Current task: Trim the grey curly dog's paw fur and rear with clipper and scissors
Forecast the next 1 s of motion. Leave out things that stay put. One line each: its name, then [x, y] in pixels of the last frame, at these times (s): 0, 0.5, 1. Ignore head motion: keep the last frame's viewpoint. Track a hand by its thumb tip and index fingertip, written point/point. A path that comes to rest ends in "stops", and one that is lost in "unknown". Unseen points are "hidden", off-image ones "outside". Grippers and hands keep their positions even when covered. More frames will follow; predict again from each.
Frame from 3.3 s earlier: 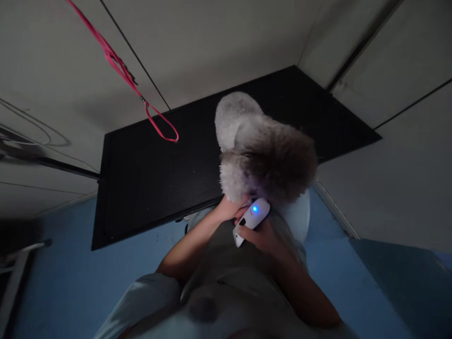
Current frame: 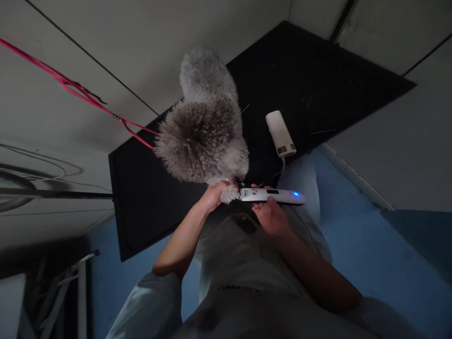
white electric pet clipper: [272, 196] [285, 233] hidden
left hand: [233, 184]/[234, 188] [238, 179]/[236, 181] [235, 175]/[237, 176]
right hand: [267, 194]/[267, 189] [256, 231]/[269, 216] unknown

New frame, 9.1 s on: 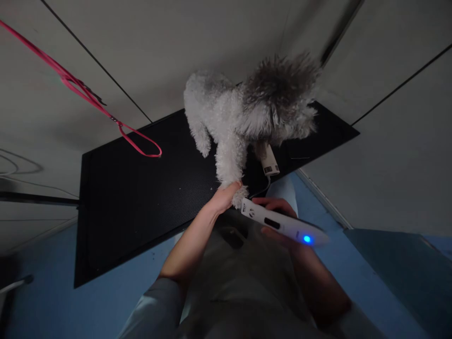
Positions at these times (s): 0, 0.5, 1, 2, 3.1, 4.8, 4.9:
white electric pet clipper: [280, 224] [284, 205] [273, 209] [252, 217] [250, 205] [229, 193] [230, 194]
grey curly dog: [242, 113] [242, 112] [243, 111] [239, 115] [213, 124] hidden [213, 120]
left hand: [244, 182]/[238, 184] [243, 181]/[239, 184] [243, 179]/[238, 185] [255, 197]/[256, 199] [237, 164]/[232, 169] unknown
right hand: [262, 230]/[268, 211] [273, 217]/[270, 199] unknown

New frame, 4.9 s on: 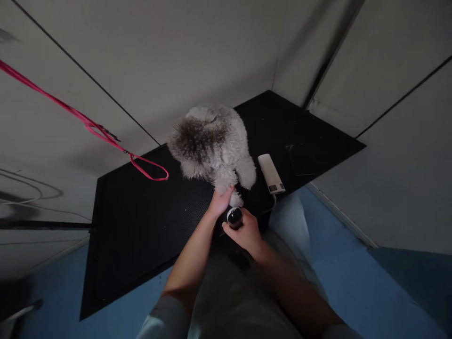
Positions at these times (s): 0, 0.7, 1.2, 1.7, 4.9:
white electric pet clipper: [234, 218] [225, 223] [269, 203] [261, 200] [257, 243]
left hand: [233, 188]/[232, 192] [233, 191]/[231, 194] [231, 195]/[228, 200] [236, 196]/[232, 202] unknown
right hand: [226, 222]/[230, 219] [231, 226]/[231, 223] [261, 200]/[260, 199] [256, 194]/[253, 197] [246, 249]/[240, 231]

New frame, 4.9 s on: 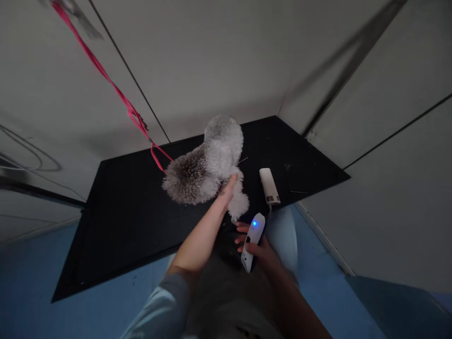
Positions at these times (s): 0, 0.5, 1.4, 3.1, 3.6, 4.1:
white electric pet clipper: [253, 240] [220, 253] [234, 266] hidden [252, 274] [252, 258]
right hand: [243, 243]/[239, 228] [209, 262]/[211, 256] [216, 272]/[217, 265] unknown

